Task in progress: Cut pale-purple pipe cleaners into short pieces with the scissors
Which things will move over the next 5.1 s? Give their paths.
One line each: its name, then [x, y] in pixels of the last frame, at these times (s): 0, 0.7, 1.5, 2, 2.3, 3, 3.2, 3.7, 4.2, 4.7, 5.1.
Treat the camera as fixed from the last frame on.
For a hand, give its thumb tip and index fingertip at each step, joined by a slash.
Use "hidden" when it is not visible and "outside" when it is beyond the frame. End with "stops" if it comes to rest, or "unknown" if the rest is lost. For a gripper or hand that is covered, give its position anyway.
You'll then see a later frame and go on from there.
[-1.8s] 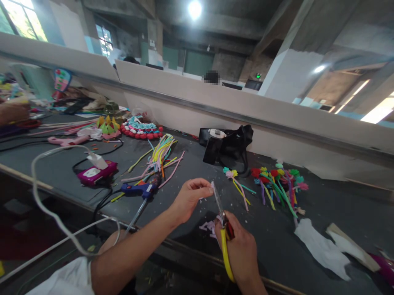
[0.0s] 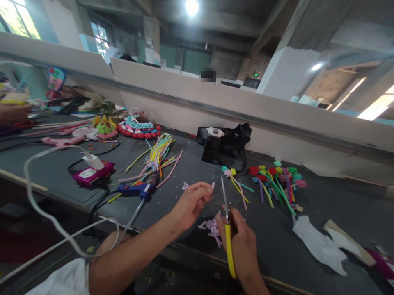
scissors with yellow and red handles: [227, 219] [218, 221] [218, 221] [221, 220] [236, 218] [249, 216] [247, 214] [219, 219] stops
short pale-purple pipe cleaner piece: [213, 186] [210, 184] [209, 184] [210, 183] [219, 196] [225, 215] [220, 198] [208, 185] stops
left hand: [213, 191]/[212, 193] [211, 189]/[209, 190] [210, 188]/[208, 190] [210, 189]/[208, 193] [218, 200]/[217, 202] [227, 217]/[225, 219] [219, 202]/[218, 204] [209, 188]/[208, 189] [210, 188]/[211, 189] stops
right hand: [220, 217]/[222, 210] [215, 219]/[214, 216] [214, 219]/[215, 216] [215, 218]/[214, 218] [223, 215]/[227, 206] [232, 211]/[237, 200] [234, 210]/[238, 202] [220, 220]/[220, 209] stops

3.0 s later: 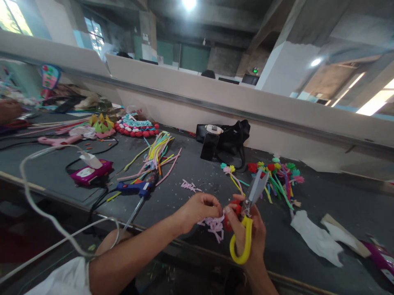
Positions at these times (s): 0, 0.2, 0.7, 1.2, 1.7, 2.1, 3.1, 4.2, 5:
scissors with yellow and red handles: [247, 211] [245, 210] [218, 215] [219, 215] [219, 215] [219, 215] [245, 207] [223, 216] [218, 218]
short pale-purple pipe cleaner piece: [223, 211] [218, 195] [207, 182] [208, 182] [208, 181] [207, 181] [222, 207] [210, 182] [208, 182]
left hand: [225, 214]/[223, 215] [218, 199]/[217, 201] [207, 185]/[206, 186] [209, 185]/[209, 186] [208, 185]/[208, 186] [209, 185]/[209, 187] [220, 211]/[220, 213] [210, 187]/[208, 190] [209, 185]/[208, 187]
right hand: [230, 208]/[236, 197] [232, 206]/[236, 199] [218, 217]/[219, 205] [220, 216]/[220, 205] [221, 217]/[221, 206] [219, 216]/[221, 206] [227, 205]/[233, 197] [220, 217]/[224, 205] [218, 219]/[217, 208]

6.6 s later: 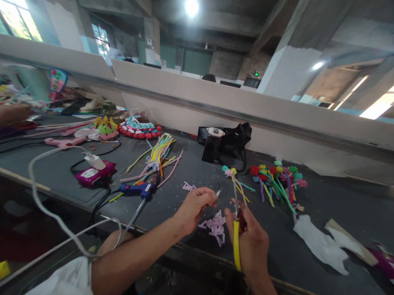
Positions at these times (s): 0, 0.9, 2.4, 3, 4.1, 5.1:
scissors with yellow and red handles: [236, 217] [220, 220] hidden [263, 211] [241, 196] [245, 196]
short pale-purple pipe cleaner piece: [218, 193] [210, 184] [201, 188] hidden hidden hidden
left hand: [216, 199]/[216, 202] [209, 188]/[208, 193] [198, 189]/[199, 191] [208, 214]/[207, 215] [214, 200]/[214, 202] [223, 201]/[221, 206]
right hand: [228, 212]/[234, 203] [220, 220]/[220, 211] unknown

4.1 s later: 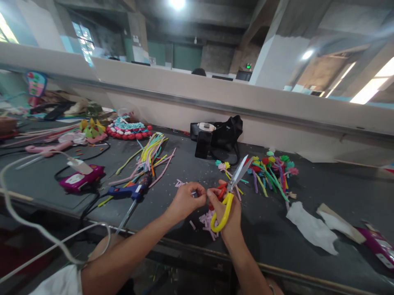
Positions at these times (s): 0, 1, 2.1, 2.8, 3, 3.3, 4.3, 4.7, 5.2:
scissors with yellow and red handles: [231, 189] [235, 189] [212, 207] [211, 212] [211, 212] [211, 212] [211, 214] stops
short pale-purple pipe cleaner piece: [206, 195] [212, 195] [199, 177] stops
left hand: [205, 196]/[205, 198] [213, 197]/[212, 201] [200, 181]/[199, 186] stops
right hand: [210, 191]/[219, 181] [216, 187]/[224, 180] [208, 207]/[214, 194] [207, 213]/[211, 203] [207, 213]/[211, 203] [207, 213]/[210, 203] [207, 215]/[206, 208] [205, 215]/[205, 210] [205, 216]/[204, 213]

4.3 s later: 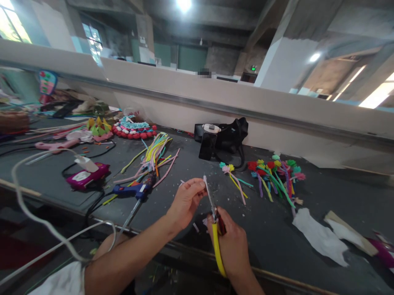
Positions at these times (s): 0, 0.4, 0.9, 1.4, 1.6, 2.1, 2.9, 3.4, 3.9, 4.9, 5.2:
scissors with yellow and red handles: [215, 217] [214, 217] [214, 218] [227, 211] [224, 211] [214, 217] [216, 216] [217, 215] [238, 206] [223, 215] [217, 216]
short pale-purple pipe cleaner piece: [205, 179] [205, 179] [205, 180] [210, 186] [208, 184] [205, 180] [206, 181] [207, 183] [219, 206] [208, 183] [205, 181]
left hand: [206, 184]/[206, 185] [207, 183]/[206, 186] [207, 185]/[206, 186] [210, 191]/[209, 193] [209, 189]/[208, 191] [207, 185]/[206, 188] [207, 186]/[206, 190] [208, 189]/[208, 191] [215, 208]/[216, 210] [209, 190]/[208, 189] [206, 186]/[205, 187]
right hand: [211, 217]/[210, 211] [209, 218]/[209, 213] [209, 219]/[208, 216] [218, 209]/[219, 203] [216, 211]/[217, 205] [209, 218]/[209, 214] [209, 217]/[211, 214] [210, 216]/[210, 216] [224, 204]/[230, 194] [219, 214]/[223, 203] [214, 217]/[216, 206]

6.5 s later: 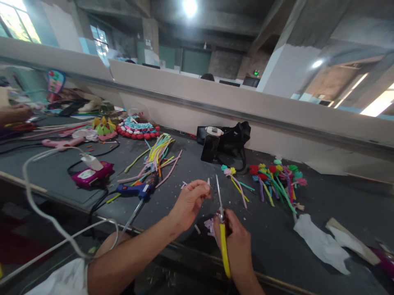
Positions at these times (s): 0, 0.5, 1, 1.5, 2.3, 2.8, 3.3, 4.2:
scissors with yellow and red handles: [222, 218] [245, 210] [246, 211] [221, 217] [218, 218] [221, 217] [218, 217] [239, 209]
short pale-purple pipe cleaner piece: [209, 182] [223, 206] [224, 213] [211, 185] [209, 183] [208, 182] [207, 182] [222, 218]
left hand: [210, 189]/[209, 190] [218, 208]/[219, 211] [223, 216]/[224, 217] [212, 190]/[211, 191] [210, 189]/[209, 190] [209, 188]/[208, 189] [209, 188]/[207, 189] [218, 215]/[217, 217]
right hand: [217, 217]/[216, 215] [228, 208]/[236, 197] [228, 210]/[234, 197] [216, 217]/[221, 206] [216, 218]/[216, 210] [218, 216]/[219, 209] [216, 218]/[217, 210] [224, 208]/[230, 197]

